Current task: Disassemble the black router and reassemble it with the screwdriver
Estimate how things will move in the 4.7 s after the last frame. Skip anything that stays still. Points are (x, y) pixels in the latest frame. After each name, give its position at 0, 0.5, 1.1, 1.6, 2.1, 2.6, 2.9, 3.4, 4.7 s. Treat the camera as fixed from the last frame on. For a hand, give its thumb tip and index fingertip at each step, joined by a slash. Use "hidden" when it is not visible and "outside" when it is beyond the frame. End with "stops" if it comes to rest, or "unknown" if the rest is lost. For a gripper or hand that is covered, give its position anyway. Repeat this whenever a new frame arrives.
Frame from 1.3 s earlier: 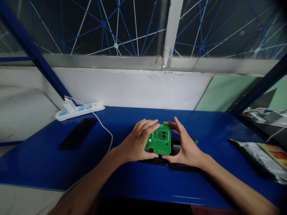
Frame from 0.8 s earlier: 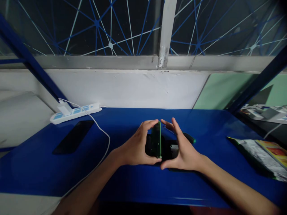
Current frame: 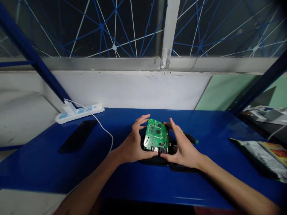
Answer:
green circuit board: (156, 137) (157, 139) (155, 141) (157, 142) (155, 149) (155, 150) (154, 151) (154, 152) (157, 164)
black router cover with label: (177, 155) (177, 155) (177, 155) (177, 155) (177, 155) (177, 155) (177, 155) (177, 155) (185, 160)
left hand: (157, 154)/(145, 117) (153, 154)/(149, 120) (151, 154)/(151, 124) (150, 168)/(146, 124) (147, 169)/(149, 129) (148, 171)/(150, 133) (149, 171)/(150, 135) (148, 172)/(151, 144) (152, 172)/(155, 137)
right hand: (162, 154)/(171, 118) (164, 156)/(170, 119) (170, 150)/(167, 122) (171, 150)/(168, 120) (171, 155)/(163, 127) (171, 156)/(163, 128) (170, 157)/(162, 129) (168, 158)/(160, 134) (194, 177)/(182, 139)

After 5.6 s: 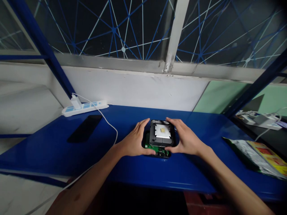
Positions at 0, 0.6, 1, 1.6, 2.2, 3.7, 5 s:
left hand: (155, 155)/(150, 119) (155, 155)/(155, 122) (153, 152)/(153, 120) (154, 150)/(152, 121) (154, 151)/(153, 121) (167, 158)/(160, 114) (154, 152)/(155, 119)
right hand: (166, 149)/(165, 119) (164, 153)/(164, 122) (164, 156)/(166, 119) (165, 151)/(168, 118) (165, 152)/(169, 118) (163, 162)/(169, 118) (163, 153)/(169, 118)

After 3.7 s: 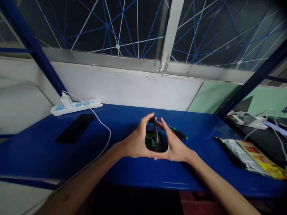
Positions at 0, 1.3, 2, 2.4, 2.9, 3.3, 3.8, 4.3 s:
black router cover with label: (156, 135) (152, 136) (151, 135) (151, 135) (152, 139) (152, 141) stops
black router housing: (153, 145) (153, 145) (153, 145) (153, 145) (151, 147) (152, 149) stops
left hand: (159, 159)/(153, 114) (147, 152)/(148, 119) (147, 153)/(146, 120) (148, 153)/(146, 119) (147, 159)/(148, 123) (146, 159)/(150, 129) (145, 163)/(150, 130) (146, 163)/(149, 130)
right hand: (155, 162)/(162, 118) (156, 153)/(162, 118) (156, 157)/(162, 118) (156, 153)/(162, 117) (157, 157)/(160, 119) (157, 159)/(157, 124) (155, 162)/(155, 125) (154, 161)/(155, 126)

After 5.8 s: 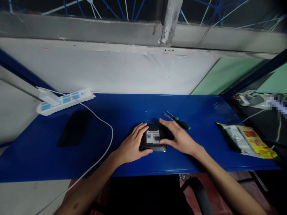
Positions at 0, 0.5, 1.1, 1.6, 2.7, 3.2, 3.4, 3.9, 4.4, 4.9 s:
screwdriver with clear and red handle: (172, 120) (173, 117) (175, 114) (161, 112) (167, 113) (178, 120) (177, 121) stops
left hand: (150, 150)/(150, 127) (152, 153)/(150, 128) (154, 154)/(150, 129) (154, 156)/(151, 129) unknown
right hand: (160, 141)/(159, 121) (165, 118)/(164, 113) (179, 107)/(182, 102) (165, 114)/(171, 112) (174, 110)/(179, 107) (186, 117)/(189, 114) (185, 117)/(188, 115) (185, 118)/(188, 115) (183, 119)/(186, 116) (182, 117)/(186, 115)

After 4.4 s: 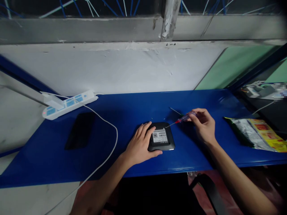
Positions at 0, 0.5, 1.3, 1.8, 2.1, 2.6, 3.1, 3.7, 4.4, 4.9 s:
screwdriver with clear and red handle: (181, 120) (182, 118) (181, 115) (182, 115) (185, 115) (182, 125) (180, 126) (180, 125) (172, 116) (168, 117)
right hand: (190, 115)/(193, 111) (189, 113)/(193, 110) (188, 114)/(194, 112) (189, 114)/(195, 112) (196, 111)/(200, 108) (190, 116)/(189, 112) (186, 118)/(185, 114) (187, 117)/(186, 113) (181, 116)/(185, 114) (176, 116)/(180, 115)

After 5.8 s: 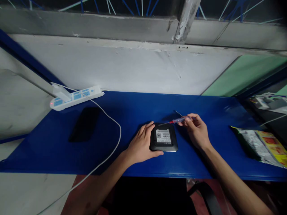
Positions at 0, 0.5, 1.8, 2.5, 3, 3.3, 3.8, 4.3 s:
screwdriver with clear and red handle: (176, 121) (172, 128) (175, 126) (183, 118) stops
right hand: (186, 118)/(187, 117) (181, 122)/(181, 120) (185, 122)/(186, 119) (190, 112)/(192, 107) (189, 115)/(193, 109) (194, 114)/(192, 107) (195, 115)/(192, 106) (192, 116)/(190, 110)

